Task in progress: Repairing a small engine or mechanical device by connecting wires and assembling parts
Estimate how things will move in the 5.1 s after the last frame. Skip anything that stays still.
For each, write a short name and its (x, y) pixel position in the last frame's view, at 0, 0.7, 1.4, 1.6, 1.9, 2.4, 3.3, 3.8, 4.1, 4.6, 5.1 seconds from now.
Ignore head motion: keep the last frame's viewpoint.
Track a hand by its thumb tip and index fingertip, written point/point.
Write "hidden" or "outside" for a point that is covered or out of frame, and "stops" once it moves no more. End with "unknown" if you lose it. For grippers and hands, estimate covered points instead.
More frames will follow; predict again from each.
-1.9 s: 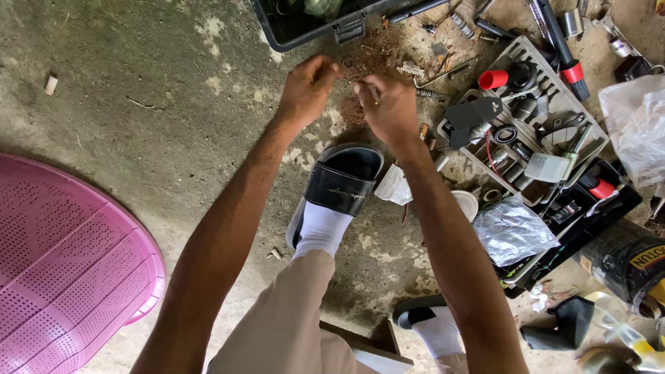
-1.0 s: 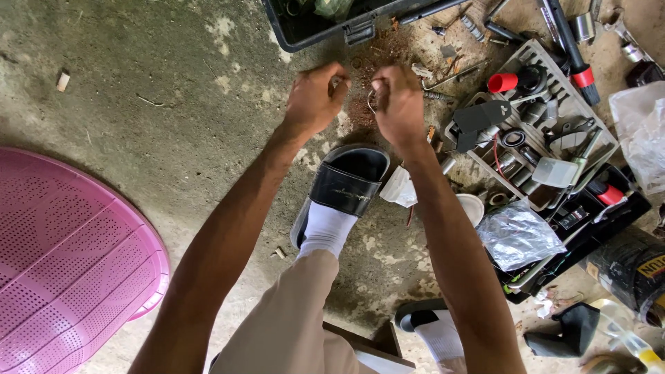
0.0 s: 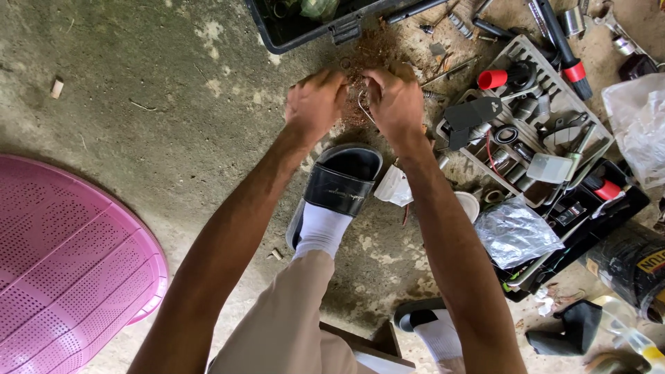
handful of rusty scraps: hidden hidden hidden hidden hidden hidden hidden hidden hidden (419, 124) (432, 133)
left hand: (339, 82)/(342, 88) (348, 97)/(352, 94) (355, 77)/(362, 80) (360, 65)/(374, 77) (353, 69)/(371, 85) (346, 68)/(346, 52) (390, 90)/(380, 93) (396, 115)/(393, 117) (396, 104)/(396, 107) (408, 112)/(407, 114) (441, 85)/(447, 95)
right hand: (375, 75)/(367, 69) (369, 78)/(374, 75) (386, 88)/(388, 95) (384, 85)/(384, 93) (372, 96)/(370, 93) (400, 90)/(386, 95) (386, 93)/(387, 96) (403, 107)/(395, 111) (399, 109)/(398, 114) (450, 99)/(410, 99) (479, 111)/(422, 105)

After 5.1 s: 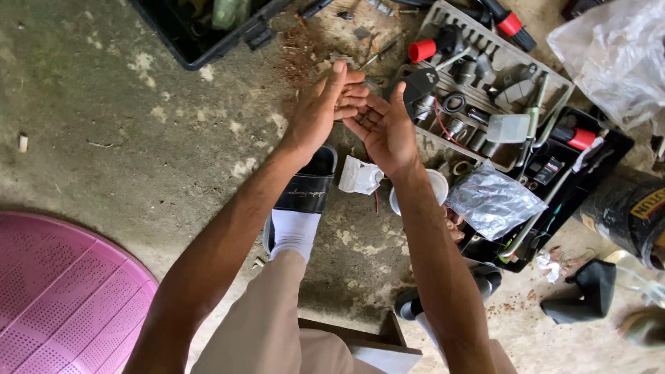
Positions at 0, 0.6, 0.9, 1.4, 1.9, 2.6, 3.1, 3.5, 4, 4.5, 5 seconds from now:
handful of rusty scraps: (367, 117) (379, 122) (385, 125) (376, 128) (377, 137) hidden hidden (430, 162) hidden hidden hidden
short thin wire piece: hidden hidden hidden hidden (362, 131) (385, 143) (402, 152) (446, 155) hidden hidden hidden
left hand: (336, 69)/(365, 77) (392, 106)/(416, 80) (384, 95)/(390, 76) (356, 115)/(355, 109) (357, 123)/(357, 121) (372, 141)/(378, 135) (409, 161)/(407, 153) (442, 149)/(441, 137) (547, 205)/(538, 193) (627, 229)/(609, 219) (529, 171)/(509, 177)
right hand: (404, 86)/(352, 92) (410, 92)/(370, 93) (424, 90)/(361, 87) (426, 95)/(360, 97) (428, 106)/(361, 106) (429, 107)/(363, 121) (420, 116)/(376, 125) (457, 126)/(424, 135) (578, 228)/(565, 240) outside (562, 244)/(551, 232)

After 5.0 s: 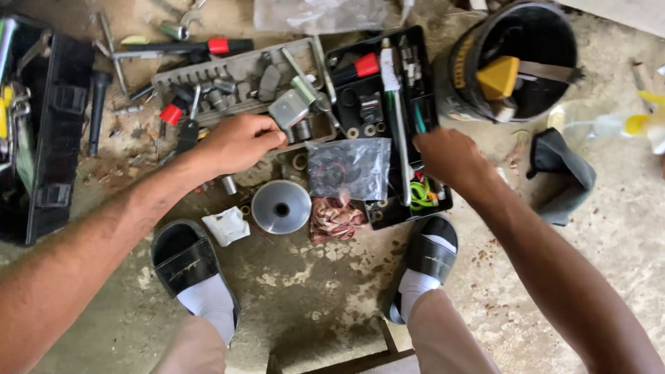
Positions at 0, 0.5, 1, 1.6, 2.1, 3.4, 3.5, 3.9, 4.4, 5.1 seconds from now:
green-handled snips: (420, 117) (420, 117) (335, 138) (216, 167) (221, 148) (240, 148) (235, 159) (247, 179) (259, 175) (314, 191)
short thin wire piece: hidden (253, 144) (237, 152) (194, 163) (195, 161) (211, 162) (213, 165) (246, 186) (246, 188) (222, 172)
left hand: (282, 136)/(282, 150) (240, 141)/(249, 148) (234, 153)/(234, 154) (184, 166)/(197, 168) (189, 164)/(199, 169) (206, 164)/(214, 170) (208, 167)/(217, 171) (239, 185)/(245, 187) (240, 195)/(243, 194) (216, 179)/(222, 178)
right hand: (437, 155)/(425, 151) (428, 163)/(425, 161) (301, 148)/(295, 152) (234, 181)/(242, 188) (230, 157)/(236, 163) (253, 156)/(258, 161) (248, 170)/(252, 169) (250, 188)/(250, 193) (252, 188)/(269, 194) (334, 201)/(333, 193)

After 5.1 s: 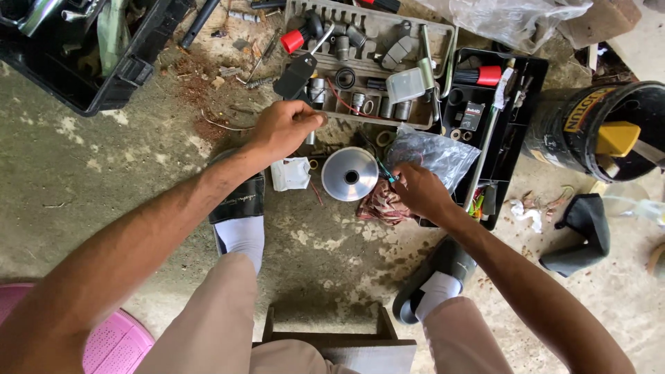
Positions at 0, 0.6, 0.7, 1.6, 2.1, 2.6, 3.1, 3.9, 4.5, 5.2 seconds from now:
white paper packet: (291, 173) (291, 173) (288, 176) (249, 130) (243, 125) stops
green-handled snips: (383, 169) hidden hidden (417, 147) stops
short thin wire piece: (325, 118) hidden hidden hidden hidden hidden hidden hidden hidden (241, 84)
left hand: (320, 123)/(319, 124) (313, 150)/(309, 152) (322, 175)/(317, 179) (263, 119)/(262, 119) (259, 122)/(258, 122) (265, 126)/(262, 125) (337, 116)/(333, 115) (416, 57)/(402, 66) (241, 81)/(240, 86) (237, 86)/(240, 93)
right hand: (395, 185)/(393, 177) (357, 202)/(318, 164) (358, 205)/(320, 165) (333, 190)/(320, 157) (313, 162)/(312, 162) (313, 163)/(315, 159) (424, 111)/(425, 114) (560, 92)/(562, 94) (291, 127)/(283, 108) (280, 115)/(280, 116)

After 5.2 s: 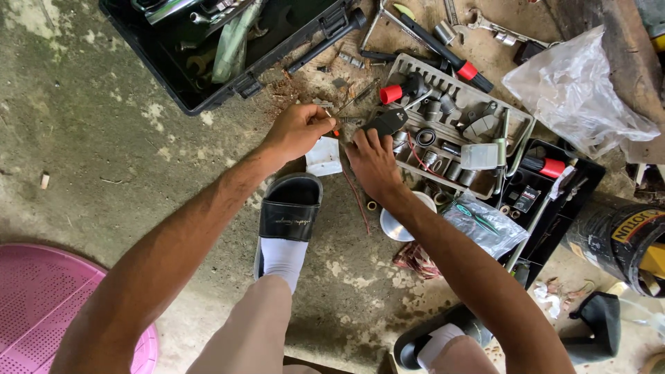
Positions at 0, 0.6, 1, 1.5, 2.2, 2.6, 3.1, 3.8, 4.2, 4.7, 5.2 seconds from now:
short thin wire piece: (336, 121) (382, 116) (400, 116) (413, 113) (412, 111) (414, 110) (410, 110) (405, 109) (405, 109) (408, 108) (412, 102)
small silver metal part: hidden (398, 111) (406, 120) (417, 124) (416, 124) (422, 118) (414, 120) (411, 118) (410, 120) (418, 110) (420, 108)
left hand: (333, 122)/(330, 127) (376, 117)/(376, 128) (393, 116)/(393, 128) (406, 109)/(404, 120) (404, 107)/(404, 120) (407, 104)/(404, 119) (404, 103)/(402, 118) (396, 102)/(395, 119) (396, 100)/(397, 119) (397, 112)/(400, 120) (404, 97)/(407, 107)
right hand: (352, 152)/(355, 154) (407, 116)/(406, 108) (413, 123)/(415, 118) (423, 128)/(424, 121) (418, 129)/(418, 126) (428, 119)/(429, 117) (420, 124)/(421, 123) (418, 118)/(416, 121) (415, 122)/(415, 122) (425, 111)/(422, 113) (428, 114)/(423, 112)

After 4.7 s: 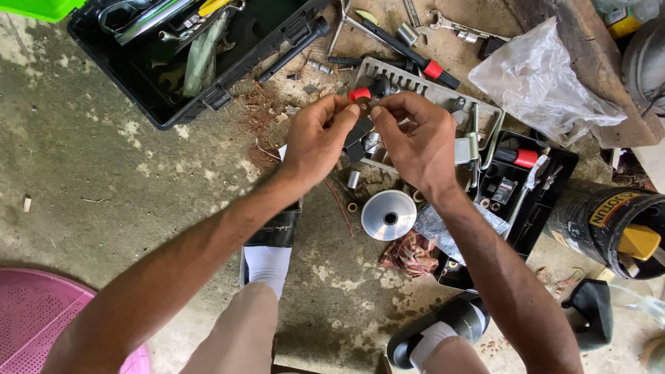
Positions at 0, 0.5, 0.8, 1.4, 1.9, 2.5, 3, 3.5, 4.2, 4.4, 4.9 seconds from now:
short thin wire piece: (363, 107) (363, 100) (366, 101) (362, 101) (361, 101) (362, 102) (367, 104) (497, 142) hidden outside outside
small silver metal part: (372, 108) (374, 107) (376, 99) (371, 97) (370, 99) (370, 101) (377, 101) (510, 141) hidden outside outside
left hand: (353, 111)/(359, 120) (354, 96)/(361, 106) (356, 100)/(365, 109) (349, 103)/(358, 113) (350, 98)/(360, 110) (351, 101)/(360, 110) (353, 101)/(365, 108) (487, 154)/(487, 158) unknown
right hand: (379, 109)/(376, 111) (382, 112)/(377, 110) (386, 100)/(384, 101) (380, 98)/(378, 100) (379, 102)/(377, 103) (378, 103)/(376, 106) (383, 105)/(382, 109) (516, 151)/(520, 146) unknown

